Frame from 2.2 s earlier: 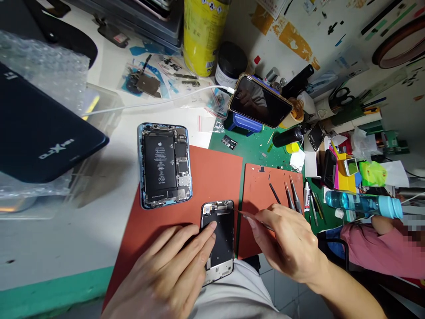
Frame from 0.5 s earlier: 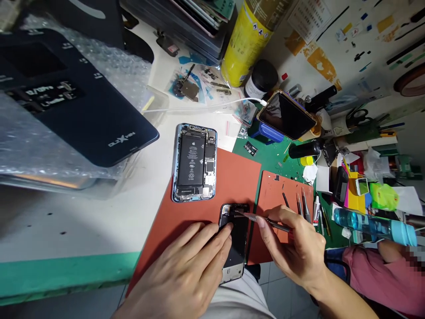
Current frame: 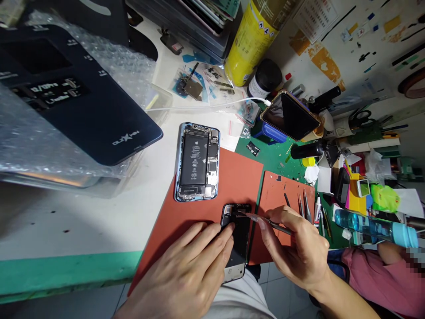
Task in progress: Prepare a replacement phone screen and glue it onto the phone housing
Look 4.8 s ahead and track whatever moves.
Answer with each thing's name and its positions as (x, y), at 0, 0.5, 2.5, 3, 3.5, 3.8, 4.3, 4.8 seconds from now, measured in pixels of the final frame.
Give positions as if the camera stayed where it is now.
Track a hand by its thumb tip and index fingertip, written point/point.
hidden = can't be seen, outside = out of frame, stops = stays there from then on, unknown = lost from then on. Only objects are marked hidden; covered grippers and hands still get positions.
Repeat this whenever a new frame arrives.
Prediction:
black replacement phone screen: (236, 242) (236, 242) (230, 230) (230, 230) (230, 235) (231, 234) (248, 299) outside
metal tweezers: (267, 222) (268, 223) (316, 205) (313, 208) stops
right hand: (267, 222)/(267, 223) (266, 222)/(267, 222) (327, 218)/(322, 215) (301, 231)/(292, 227) (245, 228)/(249, 201) (240, 228)/(247, 205) (252, 293)/(242, 239) (190, 212)/(204, 198)

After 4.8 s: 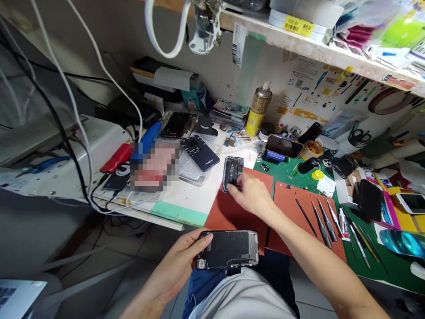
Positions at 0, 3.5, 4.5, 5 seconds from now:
black replacement phone screen: (228, 249) (231, 219) (227, 207) hidden
open blue phone housing with battery: (232, 175) (268, 221) (266, 209) (269, 212)
left hand: (217, 237)/(220, 237) (241, 187)/(230, 200) (243, 181)/(236, 184) unknown
right hand: (228, 191)/(234, 188) (273, 235)/(282, 216) (283, 224)/(284, 216) (345, 216)/(342, 223)

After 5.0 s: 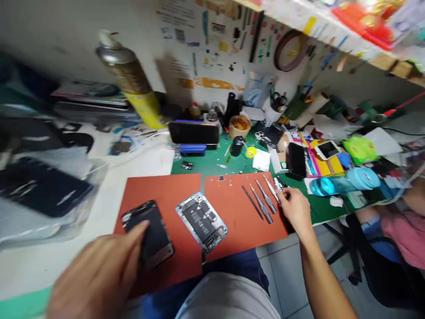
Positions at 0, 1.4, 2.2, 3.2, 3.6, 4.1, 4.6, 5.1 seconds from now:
white and red glue tube: (279, 186) (228, 273) (221, 201) (219, 183) (212, 191) (203, 206) (197, 205) (197, 205)
small white glue cap: hidden (205, 292) (207, 268) (205, 258) stops
right hand: (278, 188)/(279, 194) (232, 275)/(228, 267) (221, 202)/(222, 198) (219, 181)/(219, 180) (212, 192)/(213, 188) (203, 209)/(203, 201) (199, 208)/(194, 201) (198, 208)/(193, 202)

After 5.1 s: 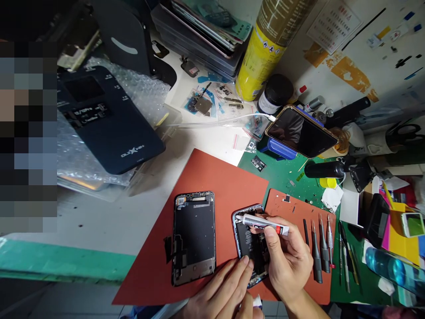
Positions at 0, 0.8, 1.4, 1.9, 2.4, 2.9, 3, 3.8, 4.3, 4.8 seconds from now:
white and red glue tube: (264, 224) (265, 223) (266, 223) (267, 223) (268, 223) (268, 223) (268, 223) (271, 223) stops
left hand: (253, 307)/(246, 300) (254, 304)/(247, 297) (257, 303)/(246, 295) (261, 303)/(244, 297) (256, 302)/(244, 297) (256, 301)/(245, 296) (255, 305)/(244, 296) (255, 310)/(243, 297) (257, 305)/(244, 296) (257, 301)/(243, 294)
right hand: (267, 231)/(267, 222) (267, 231)/(267, 222) (268, 230)/(269, 221) (269, 230)/(270, 221) (270, 230)/(270, 221) (270, 230)/(271, 221) (270, 230)/(270, 221) (272, 230)/(274, 221) stops

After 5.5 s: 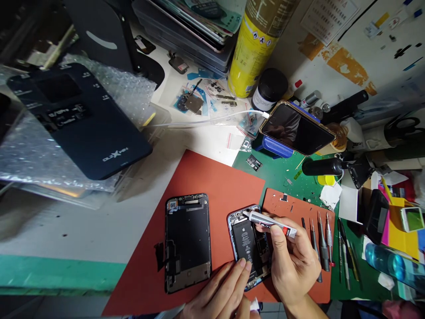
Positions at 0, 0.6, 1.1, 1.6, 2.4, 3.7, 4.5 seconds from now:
white and red glue tube: (272, 223) (273, 223) (274, 223) (275, 222) (277, 222) (280, 221) (282, 221)
left hand: (251, 317)/(241, 300) (251, 308)/(243, 301) (248, 313)/(244, 302) (247, 314)/(243, 302) (248, 310)/(243, 303) (252, 315)/(240, 302) (252, 315)/(241, 301)
right hand: (272, 231)/(273, 221) (273, 230)/(275, 221) (275, 230)/(276, 221) (277, 229)/(277, 220) (278, 229)/(279, 220) (281, 228)/(282, 219) (282, 228)/(284, 219)

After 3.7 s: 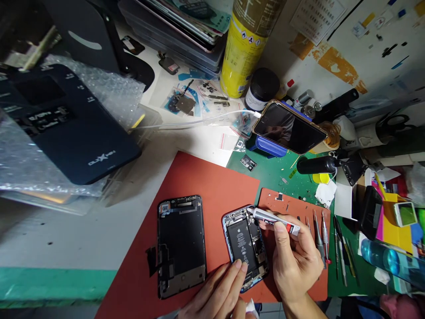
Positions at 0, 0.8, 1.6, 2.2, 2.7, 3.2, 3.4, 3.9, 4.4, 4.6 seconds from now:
white and red glue tube: (276, 221) (277, 221) (280, 221) (281, 221) (282, 222) (282, 225) (282, 227) (282, 228) stops
left hand: (248, 318)/(236, 304) (247, 318)/(237, 303) (245, 316)/(237, 305) (246, 317)/(237, 305) (243, 309)/(238, 306) (243, 311)/(240, 303) (246, 316)/(240, 302) stops
right hand: (276, 227)/(277, 219) (277, 227)/(279, 219) (279, 227)/(282, 218) (282, 226)/(283, 219) (282, 228)/(285, 221) (284, 232)/(283, 226) (282, 234)/(284, 227) (281, 235)/(283, 229) (283, 238)/(283, 231) (283, 238)/(284, 231)

